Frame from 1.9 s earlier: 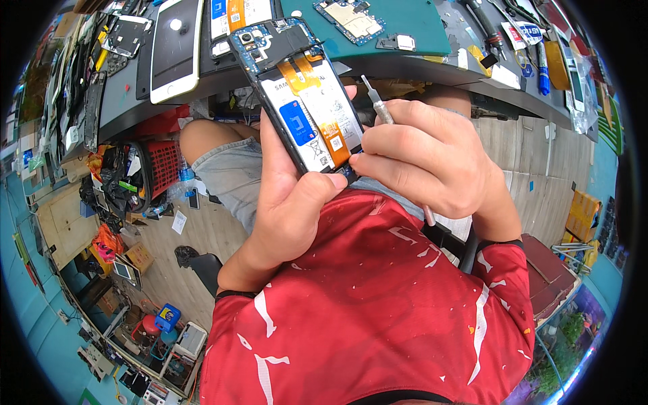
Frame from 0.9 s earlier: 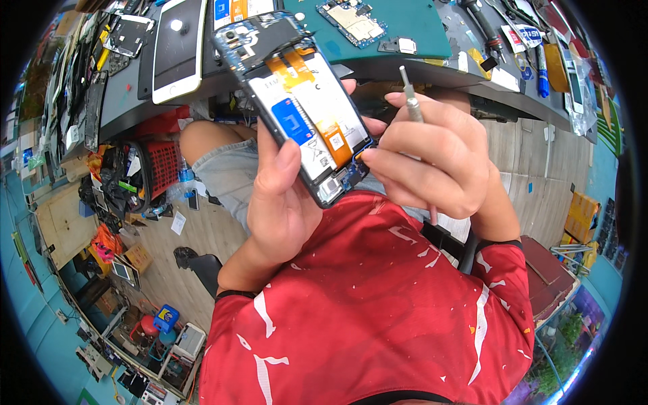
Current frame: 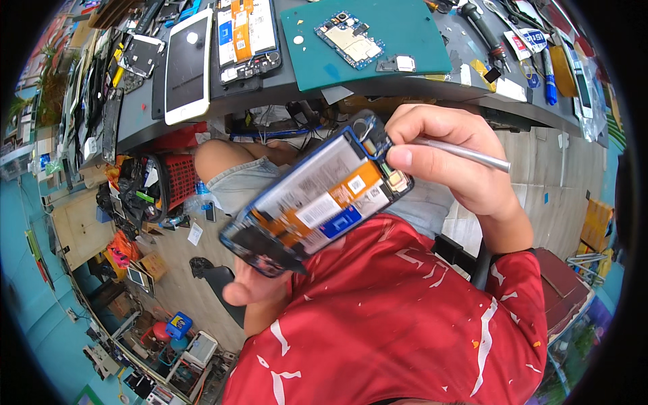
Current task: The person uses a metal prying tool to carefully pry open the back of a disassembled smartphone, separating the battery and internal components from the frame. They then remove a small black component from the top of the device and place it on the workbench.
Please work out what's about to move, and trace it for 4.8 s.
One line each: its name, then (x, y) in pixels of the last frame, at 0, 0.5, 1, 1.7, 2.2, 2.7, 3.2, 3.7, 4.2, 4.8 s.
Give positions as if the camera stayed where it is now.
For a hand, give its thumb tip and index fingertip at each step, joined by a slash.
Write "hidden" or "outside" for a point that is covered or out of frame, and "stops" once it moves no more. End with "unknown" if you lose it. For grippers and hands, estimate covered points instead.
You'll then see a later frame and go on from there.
opened smartphone with exposed battery: (317, 196) (341, 245) (330, 243) (335, 238) stops
silver metal prying tool: (451, 149) (407, 192) (397, 179) (396, 185) (400, 181) (396, 185) (397, 179) stops
left hand: (232, 295)/(268, 187) (341, 223)/(345, 207) (332, 214)/(336, 201) (334, 212)/(339, 202) (340, 209)/(340, 200) stops
right hand: (388, 160)/(385, 161) (361, 212)/(367, 197) (359, 209)/(341, 190) (377, 221)/(350, 202) (370, 208)/(357, 193) (370, 212)/(359, 195) (370, 211)/(362, 194) (364, 211)/(356, 192) (363, 211)/(357, 193) (363, 203)/(358, 193)

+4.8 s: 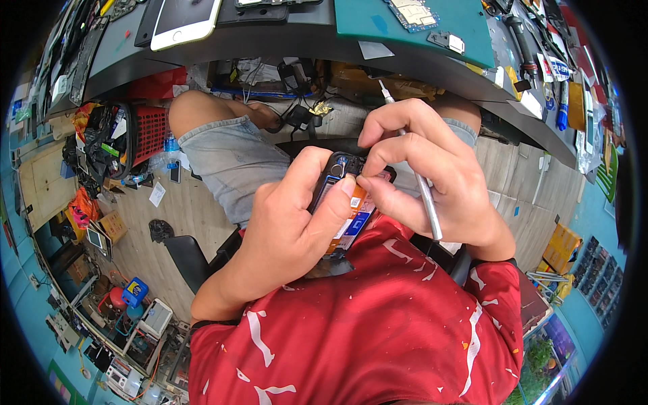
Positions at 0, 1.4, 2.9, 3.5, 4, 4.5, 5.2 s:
silver metal prying tool: (415, 160) (410, 164) (408, 162) (413, 167) (429, 166) (430, 165) (426, 162)
left hand: (348, 183)/(344, 172) (341, 174)/(337, 167) (346, 187)/(336, 179) (346, 199)/(336, 181) (348, 208)/(335, 190) (353, 214)/(341, 192) (359, 215)/(345, 195)
right hand: (374, 179)/(377, 167) (362, 189)/(365, 168) (367, 185)/(371, 169) (371, 187)/(371, 173) (370, 199)/(379, 163) (372, 209)/(380, 176) (378, 209)/(384, 178)

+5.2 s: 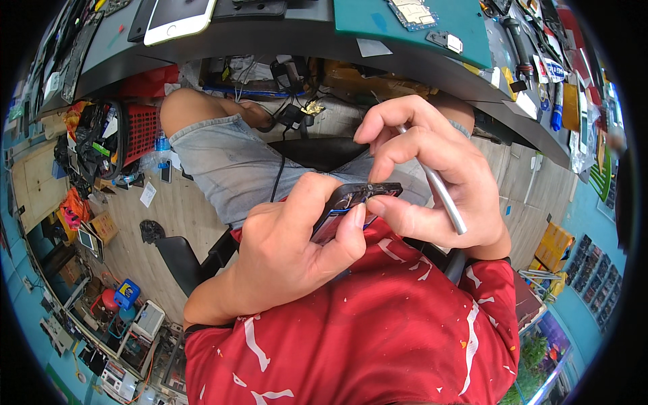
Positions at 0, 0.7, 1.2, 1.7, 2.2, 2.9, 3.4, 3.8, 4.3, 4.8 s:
silver metal prying tool: (423, 161) (448, 175) (434, 174) (435, 172) (434, 164) (433, 165) (435, 166) (435, 166) (431, 167) (427, 168)
right hand: (375, 209)/(381, 177) (397, 220)/(390, 197) (389, 211)/(379, 196) (394, 210)/(384, 194) (391, 199)/(387, 176) (390, 200)/(389, 176) (390, 200)/(390, 176) (389, 199)/(391, 174) stops

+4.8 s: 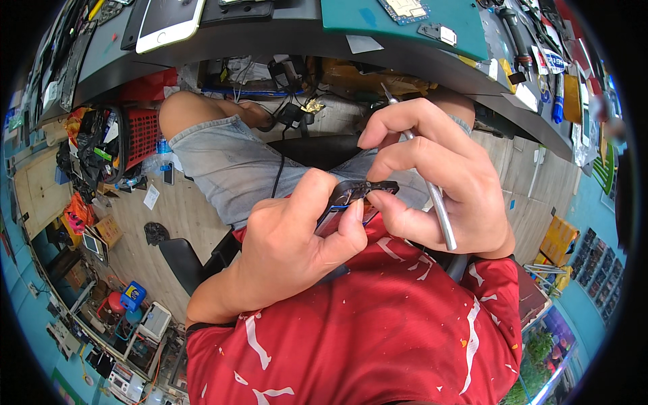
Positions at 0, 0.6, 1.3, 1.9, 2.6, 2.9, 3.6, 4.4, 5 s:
opened smartphone with exposed battery: (345, 212) (345, 211) (344, 214) (350, 223) (343, 210) (342, 204) (315, 165) (283, 138) (238, 125)
silver metal prying tool: (425, 165) (422, 167) (524, 80) (505, 66) (506, 58) stops
small black camera module: hidden hidden hidden hidden hidden hidden hidden (349, 203) (334, 106)
left hand: (355, 209)/(338, 195) (355, 207)/(337, 196) (341, 168)/(348, 165) (342, 185)/(345, 181) (340, 170)/(338, 173) (340, 167)/(337, 168) (289, 101)/(306, 95) (223, 86)/(241, 68) (156, 161)/(172, 121)
right hand: (381, 199)/(382, 174) (378, 198)/(380, 174) (507, 46)/(506, 35) (509, 54)/(494, 18) (497, 29)/(496, 13) (475, 14)/(479, 7) (483, 14)/outside (479, 12)/outside (350, 168)/(336, 121)

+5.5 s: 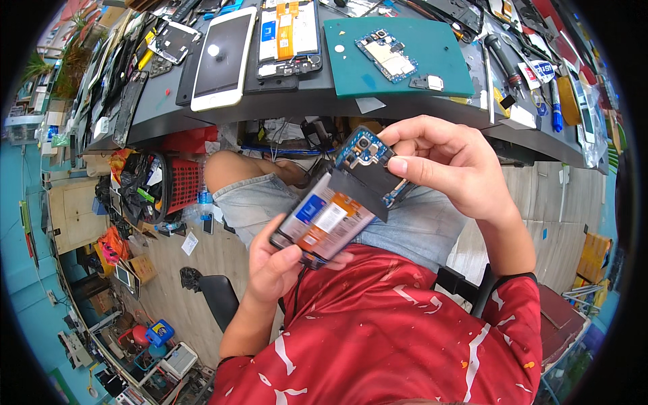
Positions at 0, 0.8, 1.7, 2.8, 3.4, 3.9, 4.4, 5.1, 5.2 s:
opened smartphone with exposed battery: (341, 199) (363, 237) (354, 238) (346, 238) (348, 246) (346, 250) stops
small black camera module: (363, 143) (360, 193) (351, 193) hidden hidden hidden hidden hidden hidden
left hand: (289, 247)/(316, 211) (358, 242)/(367, 203) (346, 218)/(361, 209) (355, 221)/(359, 208) (348, 224)/(357, 214) (348, 232)/(357, 225) (350, 236)/(357, 228) (353, 238)/(356, 233) (354, 236)/(352, 234)
right hand: (392, 165)/(378, 141) (370, 194)/(367, 191) (361, 193)/(359, 190) (363, 203)/(351, 187) (365, 218)/(356, 192) (375, 225)/(355, 198) (374, 218)/(360, 201) (374, 228)/(369, 215) (374, 228)/(368, 214)

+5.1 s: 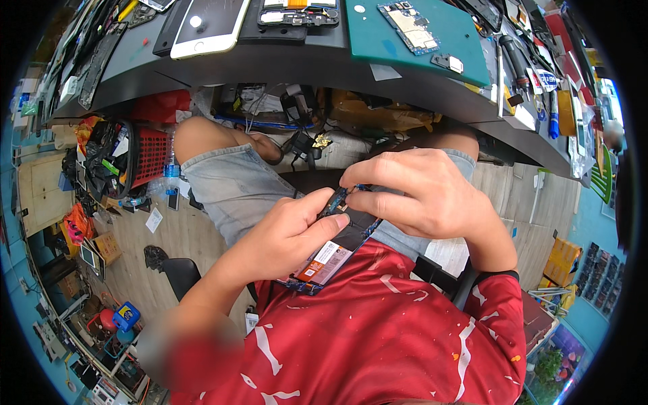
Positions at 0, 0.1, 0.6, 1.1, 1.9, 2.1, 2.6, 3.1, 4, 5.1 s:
opened smartphone with exposed battery: (333, 240) (333, 239) (333, 233) (335, 237) (337, 240) (337, 240) (337, 241) (338, 242) (272, 248) (262, 242)
small black camera module: hidden hidden hidden (372, 171) (369, 193) (369, 197) (368, 201) (376, 193) (428, 12) hidden
left hand: (340, 221)/(342, 215) (342, 219)/(338, 217) (339, 216)/(344, 212) (340, 221)/(353, 210) (341, 227)/(354, 213) (341, 227)/(354, 212) (339, 228)/(353, 214) (341, 229)/(352, 218) (269, 229)/(282, 221) (260, 224)/(275, 218)
right hand: (369, 211)/(364, 197) (370, 212)/(365, 196) (374, 191)/(373, 178) (384, 177)/(377, 162) (378, 200)/(368, 178) (380, 205)/(367, 184) (381, 209)/(368, 187) (386, 194)/(370, 184) (442, 15)/(439, 8) (415, 24)/(422, 19)

